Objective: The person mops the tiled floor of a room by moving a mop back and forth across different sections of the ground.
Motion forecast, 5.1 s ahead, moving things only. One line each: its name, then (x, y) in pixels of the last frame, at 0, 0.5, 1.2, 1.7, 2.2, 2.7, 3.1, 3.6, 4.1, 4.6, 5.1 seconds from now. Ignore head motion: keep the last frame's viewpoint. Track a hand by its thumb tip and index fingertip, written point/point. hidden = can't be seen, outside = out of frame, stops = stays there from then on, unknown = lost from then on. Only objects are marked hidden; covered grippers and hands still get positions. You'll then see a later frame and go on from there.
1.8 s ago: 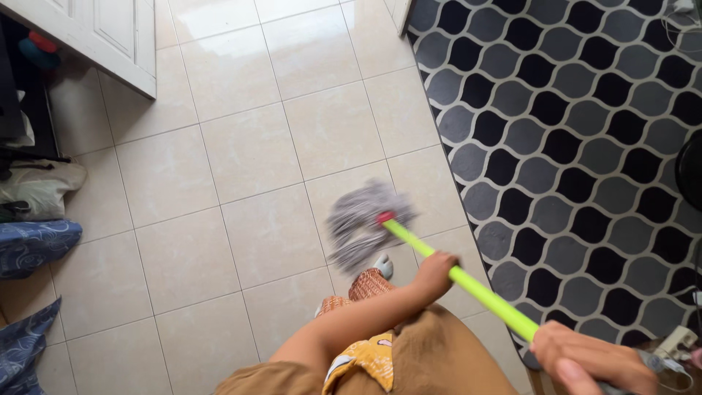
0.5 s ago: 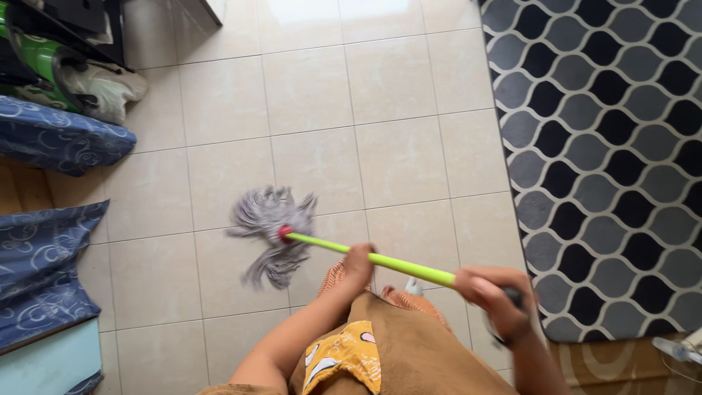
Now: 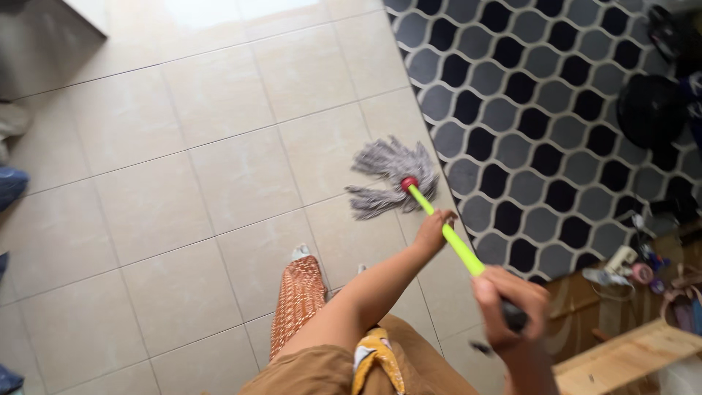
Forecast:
string mop with green handle: (428, 207) (412, 248) (471, 268) (408, 289) (211, 364) outside (251, 323) (293, 296) (99, 341) outside (62, 384)
left hand: (451, 225)/(451, 220) (436, 270)/(432, 264) (490, 282)/(482, 283) (448, 303)/(442, 301) (276, 326)/(279, 329) (192, 351)/(195, 343) (322, 287)/(324, 289) (364, 276)/(359, 272) (191, 292)/(189, 291) outside (174, 333)/(170, 326)
right hand: (486, 280)/(480, 288) (596, 373)/(594, 385) outside outside outside outside outside outside (177, 343)/(165, 339) outside outside

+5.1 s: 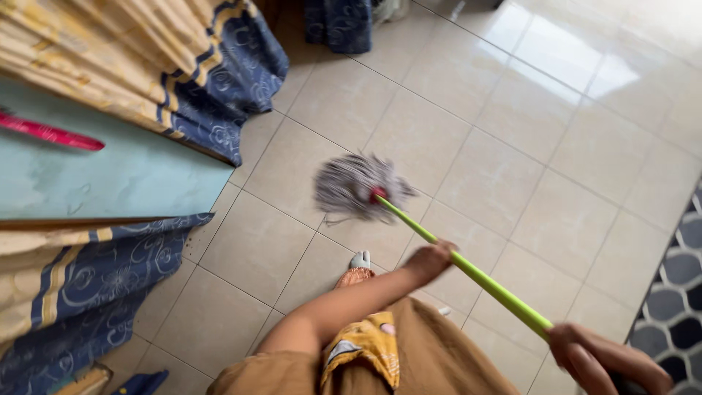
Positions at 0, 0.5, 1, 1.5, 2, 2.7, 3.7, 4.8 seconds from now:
string mop with green handle: (423, 234) (428, 257) (285, 240) (372, 315) outside (246, 294) (314, 380) outside
left hand: (454, 259)/(450, 251) (454, 292)/(451, 286) (303, 239)/(304, 242) (395, 318)/(396, 325) outside (275, 279)/(279, 281) (353, 394)/(351, 383) outside
right hand: (565, 352)/(561, 346) outside (370, 309)/(372, 304) outside outside outside outside outside

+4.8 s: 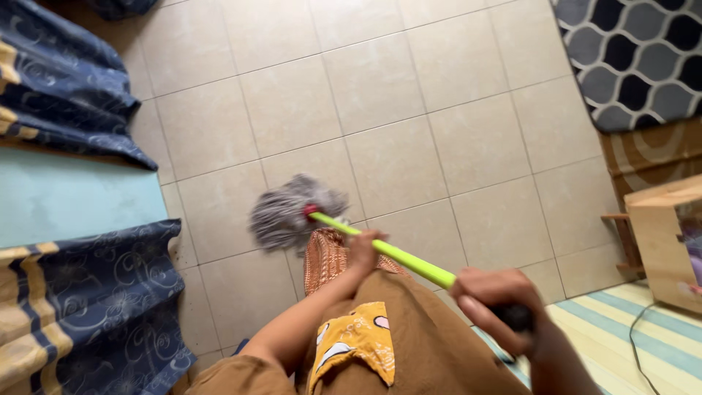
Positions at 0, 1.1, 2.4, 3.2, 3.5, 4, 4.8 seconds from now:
string mop with green handle: (347, 229) (353, 220) (530, 89) (540, 103) (655, 57) outside (626, 129)
left hand: (383, 235)/(386, 237) (364, 233)/(366, 228) (518, 146)/(521, 142) (523, 151)/(526, 153) (610, 121)/(617, 120) (675, 180)/(679, 178) (580, 182)/(580, 176)
right hand: (468, 306)/(483, 316) (469, 272)/(482, 276) (701, 135)/outside outside outside outside outside

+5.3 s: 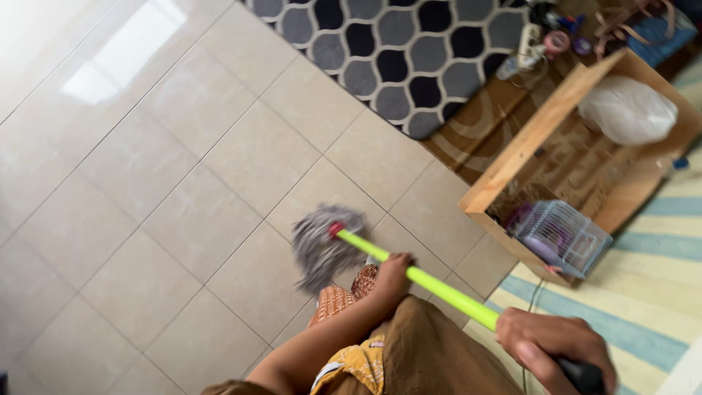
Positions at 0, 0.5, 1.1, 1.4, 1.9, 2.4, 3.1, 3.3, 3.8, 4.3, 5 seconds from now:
string mop with green handle: (375, 251) (447, 231) (501, 336) (483, 334) (384, 290) (497, 389) (365, 318) (398, 350) outside (343, 358) outside
left hand: (411, 269)/(413, 264) (454, 258)/(456, 257) (484, 352)/(483, 352) (471, 356)/(471, 353) (385, 307)/(388, 309) outside (372, 335)/(373, 328) (395, 370)/(402, 362) outside (356, 358)/(355, 352) outside
right hand: (523, 346)/(532, 363) (489, 374)/(486, 390) outside outside outside outside outside outside outside outside outside

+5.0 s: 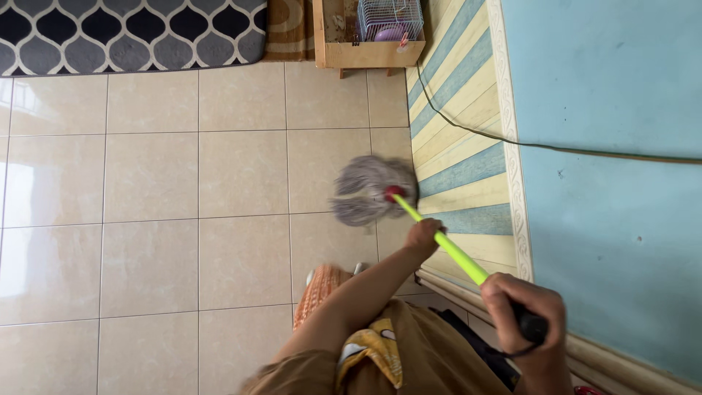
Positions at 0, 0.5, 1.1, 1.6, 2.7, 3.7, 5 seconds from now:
string mop with green handle: (416, 216) (340, 257) (321, 308) (409, 313) (390, 343) outside outside
left hand: (444, 232)/(440, 232) (381, 263)/(378, 263) (359, 315)/(363, 311) (434, 331)/(427, 330) (398, 350)/(394, 348) outside outside
right hand: (489, 289)/(489, 301) (461, 363)/(476, 375) outside outside outside outside outside

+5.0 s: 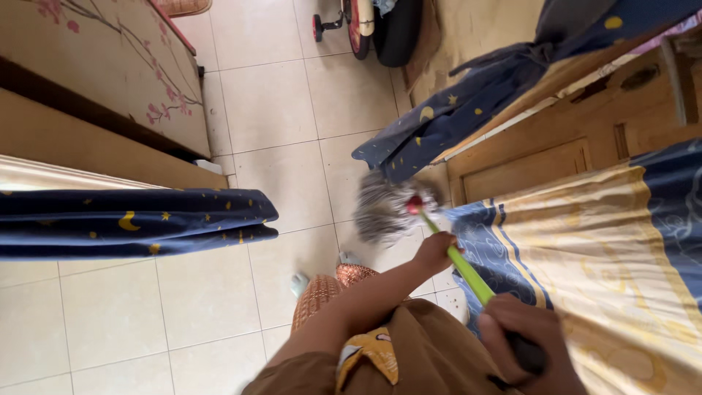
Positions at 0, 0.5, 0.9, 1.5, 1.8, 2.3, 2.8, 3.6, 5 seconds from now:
string mop with green handle: (433, 228) (369, 261) (247, 342) (375, 327) (449, 309) (334, 358) (341, 382) (351, 370) (154, 363)
left hand: (462, 251)/(454, 251) (412, 273)/(409, 272) (297, 319)/(297, 317) (414, 321)/(409, 325) (469, 321)/(460, 319) (371, 344)/(372, 340) (370, 348)/(374, 341) (408, 355)/(406, 351) (249, 315)/(242, 311)
right hand: (484, 319)/(486, 321) outside outside outside outside outside outside outside outside

